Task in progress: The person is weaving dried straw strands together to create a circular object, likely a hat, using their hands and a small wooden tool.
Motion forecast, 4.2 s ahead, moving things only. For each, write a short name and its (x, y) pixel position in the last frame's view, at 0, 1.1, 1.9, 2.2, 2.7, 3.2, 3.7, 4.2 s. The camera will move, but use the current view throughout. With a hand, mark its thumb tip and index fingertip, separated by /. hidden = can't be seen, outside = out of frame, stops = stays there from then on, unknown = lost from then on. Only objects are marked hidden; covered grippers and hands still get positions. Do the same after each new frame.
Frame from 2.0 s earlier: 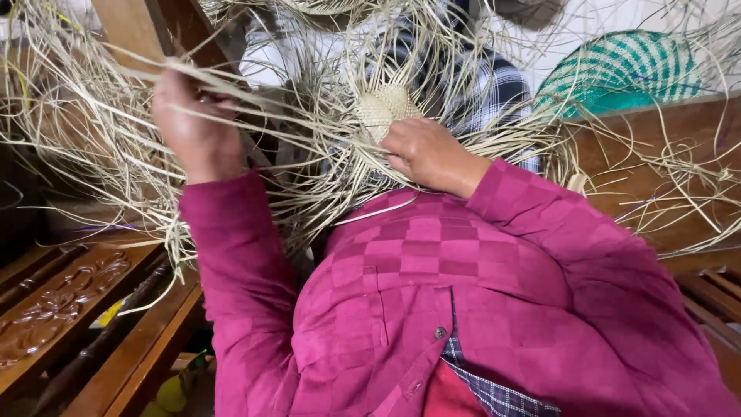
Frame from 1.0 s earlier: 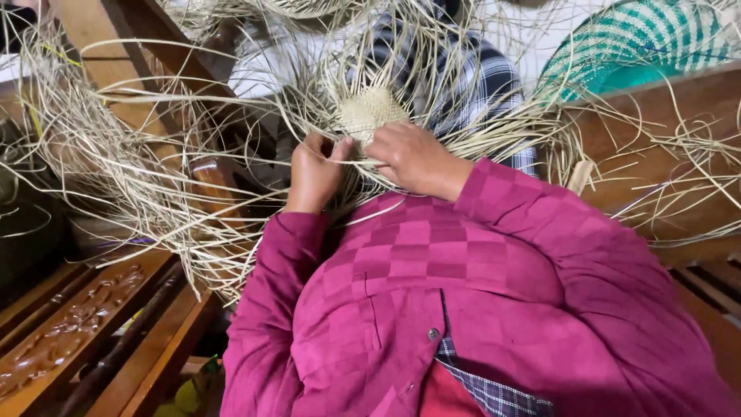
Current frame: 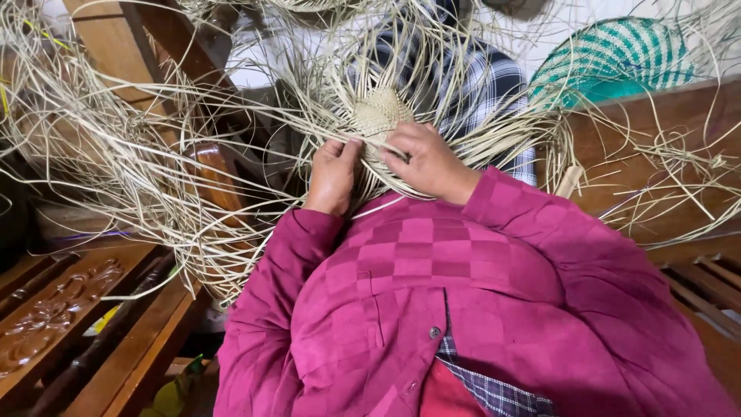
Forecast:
left hand: (358, 137)/(362, 145) (356, 144)/(356, 154) (364, 144)/(362, 151) (373, 152)/(372, 154) (373, 147)/(366, 143) (374, 147)/(367, 143) (376, 152)/(364, 144) (368, 157)/(356, 154)
right hand: (382, 157)/(385, 155) (375, 164)/(370, 152) (380, 139)/(380, 138) (381, 169)/(386, 166) (389, 133)/(379, 131) (370, 144)/(366, 139) (374, 150)/(370, 147) (381, 138)/(368, 137)

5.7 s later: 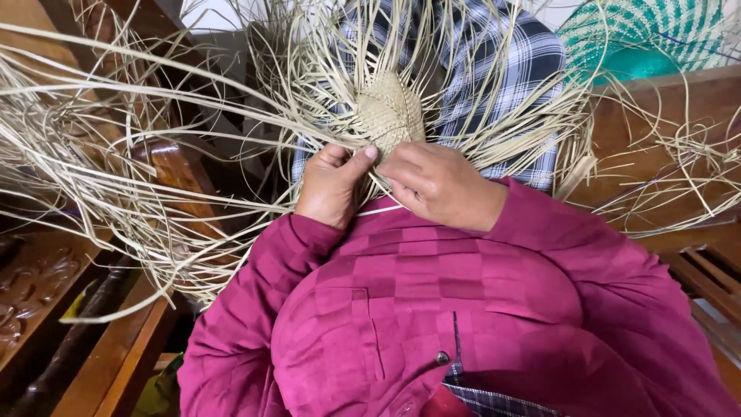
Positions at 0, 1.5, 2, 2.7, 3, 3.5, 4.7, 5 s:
partly woven straw hat with loose strands: (388, 116) (384, 116) (384, 117) (380, 112) (378, 110) stops
left hand: (374, 150)/(371, 145) (392, 144)/(382, 146) (384, 146)/(370, 147) (379, 144)/(357, 134) (380, 141)/(357, 147) (371, 137)/(351, 139) (371, 137)/(354, 129) (370, 136)/(360, 129)
right hand: (390, 175)/(383, 174) (391, 134)/(386, 136) (392, 128)/(386, 133) (381, 118)/(379, 120) (378, 121)/(378, 120) (380, 118)/(378, 117) (379, 118)/(379, 122) (378, 119)/(379, 123)

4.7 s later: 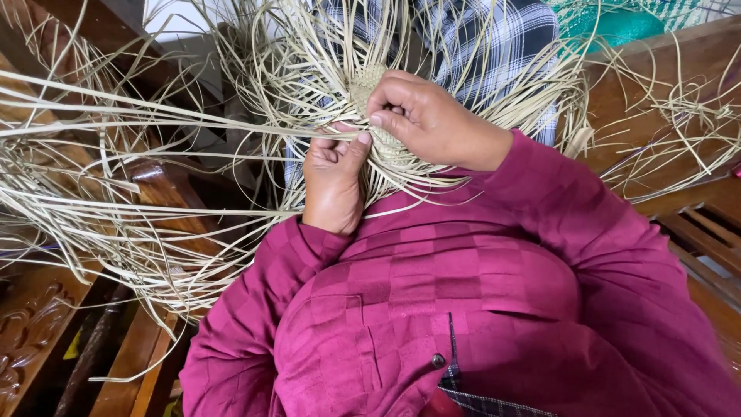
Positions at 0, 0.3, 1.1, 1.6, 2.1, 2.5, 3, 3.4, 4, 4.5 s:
left hand: (366, 137)/(347, 130) (364, 135)/(354, 129) (354, 131)/(345, 132) (343, 130)/(342, 142) (343, 132)/(342, 146) (344, 133)/(340, 146) (343, 135)/(346, 140) (357, 136)/(352, 140) (362, 142)/(360, 139) (359, 138)/(362, 139)
right hand: (373, 116)/(374, 120) (373, 117)/(373, 121) (397, 126)/(384, 128) (381, 156)/(380, 140) (385, 147)/(384, 142) (389, 137)/(385, 135) (394, 131)/(381, 126) (387, 128)/(378, 125) (380, 120)/(381, 125) (379, 118)/(379, 122)

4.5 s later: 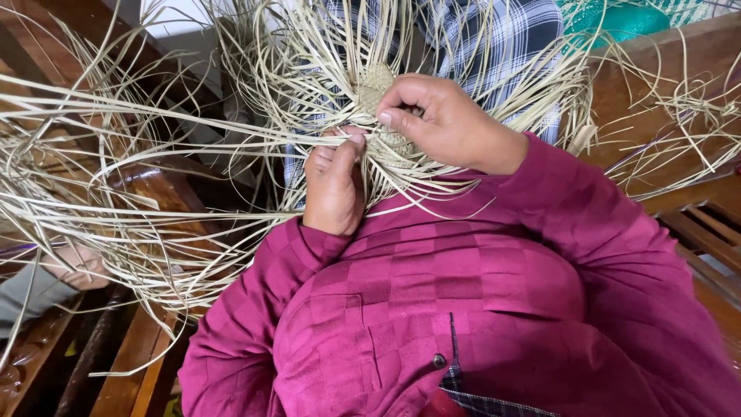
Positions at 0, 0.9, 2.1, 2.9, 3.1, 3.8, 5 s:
partly woven straw hat with loose strands: (374, 98) (373, 97) (367, 96) (373, 101) (370, 101) (375, 109) (380, 113)
left hand: (359, 136)/(362, 137) (355, 129)/(359, 141) (366, 135)/(348, 118) (363, 131)/(356, 126) (367, 127)/(365, 133) (370, 126)/(374, 125) (377, 107)/(388, 114)
right hand: (379, 117)/(379, 120) (375, 117)/(375, 119) (374, 117)/(355, 115) (385, 133)/(388, 133) (381, 138)/(388, 137) (386, 179)/(392, 174) (371, 151)/(377, 145)

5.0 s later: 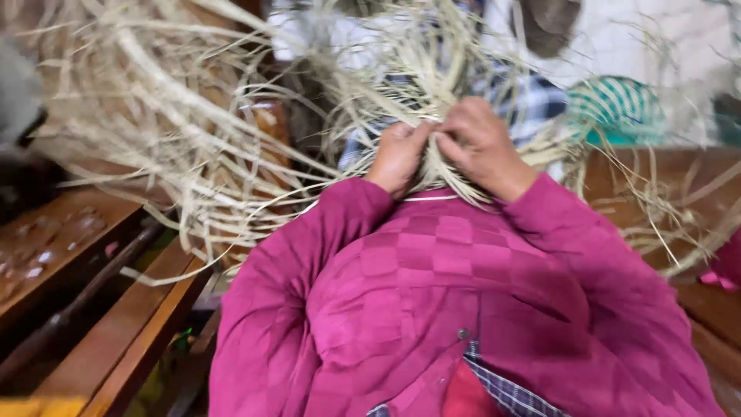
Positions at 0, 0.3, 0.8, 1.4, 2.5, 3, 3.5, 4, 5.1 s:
partly woven straw hat with loose strands: (440, 117) (442, 119) (439, 109) (440, 114) (447, 123) (443, 113) (447, 123) (454, 117) (457, 112)
left hand: (432, 120)/(437, 129) (431, 127)/(435, 131) (422, 128)/(424, 134) (435, 124)/(432, 131) (435, 133)/(429, 136) (434, 131)/(428, 135) (439, 127)/(424, 151) (447, 128)/(437, 133) (441, 115)/(436, 131)
right hand: (435, 132)/(440, 130) (445, 126)/(449, 128) (453, 106)/(452, 113) (444, 109)/(448, 111) (609, 85)/(611, 78) (445, 131)/(447, 125) (526, 62)/(542, 82) (626, 11)/(618, 6) unknown

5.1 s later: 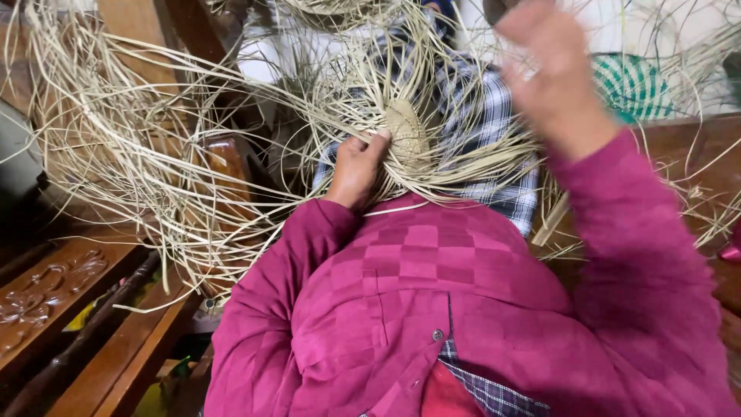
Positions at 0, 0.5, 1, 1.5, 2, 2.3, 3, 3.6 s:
partly woven straw hat with loose strands: (404, 131) (399, 122) (398, 119) stops
left hand: (389, 135)/(387, 151) (376, 150)/(376, 155) (325, 164)/(301, 137) (374, 151)/(374, 149) stops

